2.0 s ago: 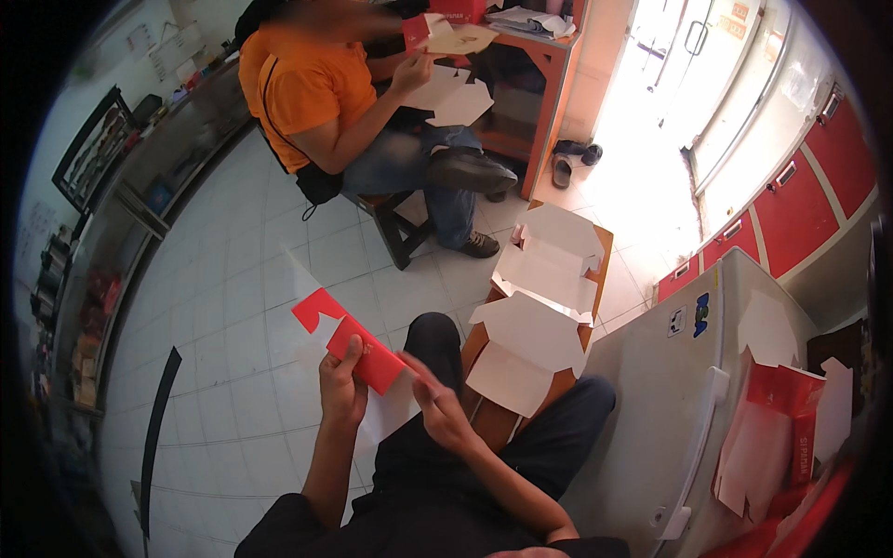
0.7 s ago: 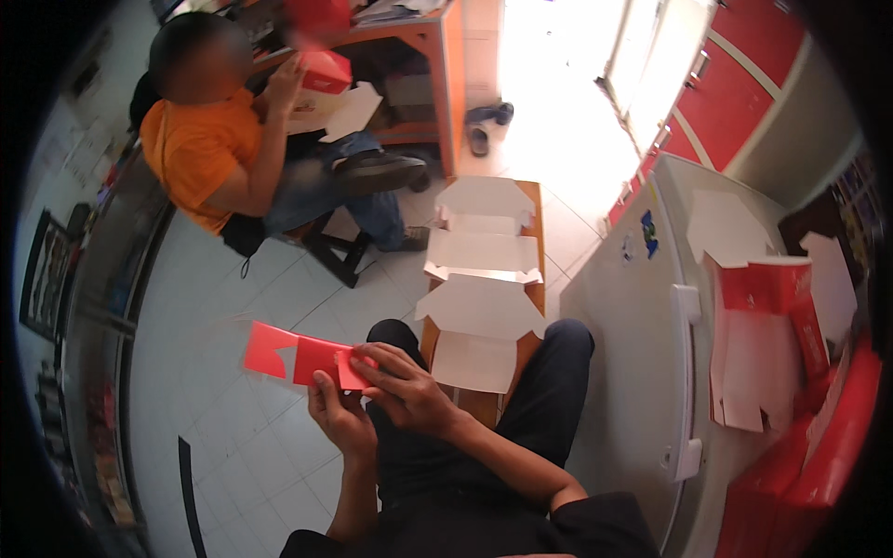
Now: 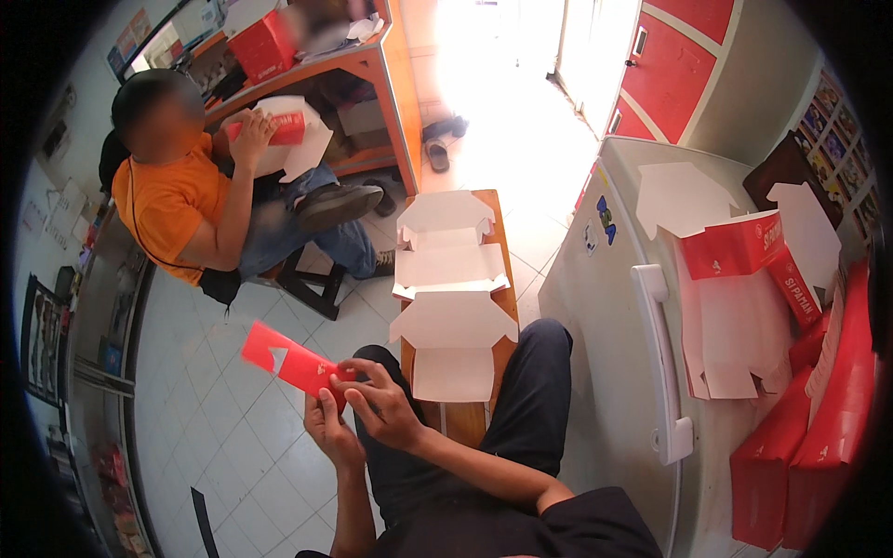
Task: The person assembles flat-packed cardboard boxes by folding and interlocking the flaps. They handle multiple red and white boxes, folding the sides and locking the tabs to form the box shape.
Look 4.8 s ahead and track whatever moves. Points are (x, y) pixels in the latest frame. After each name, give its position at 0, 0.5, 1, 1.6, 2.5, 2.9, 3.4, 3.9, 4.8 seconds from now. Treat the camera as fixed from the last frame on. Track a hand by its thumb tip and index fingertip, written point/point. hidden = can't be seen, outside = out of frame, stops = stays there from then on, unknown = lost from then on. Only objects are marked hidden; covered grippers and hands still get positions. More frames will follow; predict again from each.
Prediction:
red and white SI PAMAN cardboard box: (297, 365) (333, 399) (357, 426) (357, 439) (343, 390) (332, 395) (360, 432) (366, 485) (360, 473)
left hand: (315, 394)/(324, 375) (332, 441)/(338, 433) (331, 437)/(322, 415) (326, 449)/(316, 425) (267, 491)/(300, 427) (327, 452)/(332, 445) (352, 462)/(362, 458) (356, 479)/(374, 483) (360, 473)/(363, 469)
right hand: (347, 398)/(336, 373) (347, 404)/(328, 374) (350, 411)/(341, 383) (345, 433)/(341, 412) (407, 352)/(388, 334) (373, 360)/(375, 318) (356, 434)/(352, 425) (387, 482)/(362, 464) (342, 443)/(327, 438)

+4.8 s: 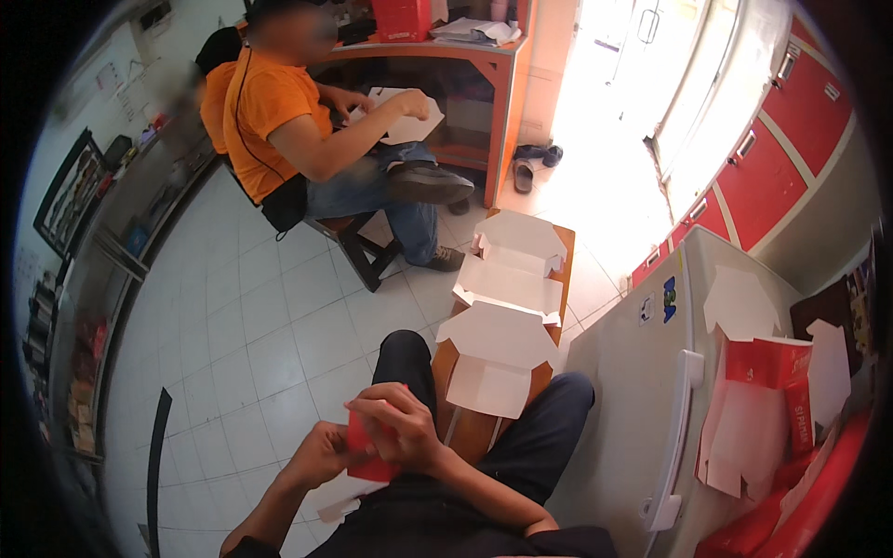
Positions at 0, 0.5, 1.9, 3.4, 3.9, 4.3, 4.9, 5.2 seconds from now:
red and white SI PAMAN cardboard box: (373, 449) (327, 367) (369, 377) (405, 353) (453, 355) (449, 368) (477, 396) (552, 408)
left hand: (369, 449)/(372, 446) (329, 381)/(336, 369) (334, 385)/(372, 384) (347, 411)/(364, 365) (402, 415)/(379, 325) (411, 404)/(423, 372) (453, 452)/(448, 386) (467, 426)/(480, 377)
right hand: (369, 416)/(358, 406) (360, 412)/(363, 388) (373, 401)/(384, 371) (524, 367)/(517, 345) (476, 427)/(518, 341) (497, 401)/(501, 346) (519, 404)/(533, 373) (564, 403)/(578, 389)

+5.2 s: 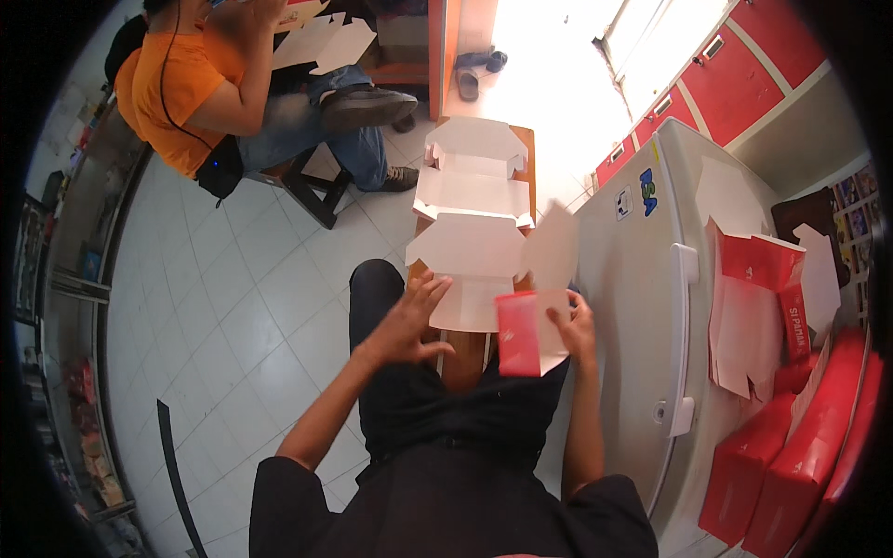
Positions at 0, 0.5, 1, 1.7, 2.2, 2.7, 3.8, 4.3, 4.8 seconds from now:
red and white SI PAMAN cardboard box: (536, 314) (475, 265) (485, 254) (468, 257) (461, 251) stops
open cardboard box with white interior: (467, 282) (420, 271) (426, 268) (418, 278) (414, 275) (419, 273) (420, 268) (414, 267) (413, 270)
left hand: (453, 349)/(456, 295) (434, 319)/(440, 313) (452, 316)/(453, 303) (451, 313)/(448, 303) (449, 314)/(446, 296) (444, 315)/(444, 307) stops
right hand: (548, 308)/(559, 290) (499, 279)/(502, 266) (519, 258)/(522, 242) (501, 255)/(504, 242) (492, 248)/(498, 234) (505, 252)/(506, 233) (510, 250)/(516, 240) (448, 314)/(454, 307) (448, 311)/(453, 308)

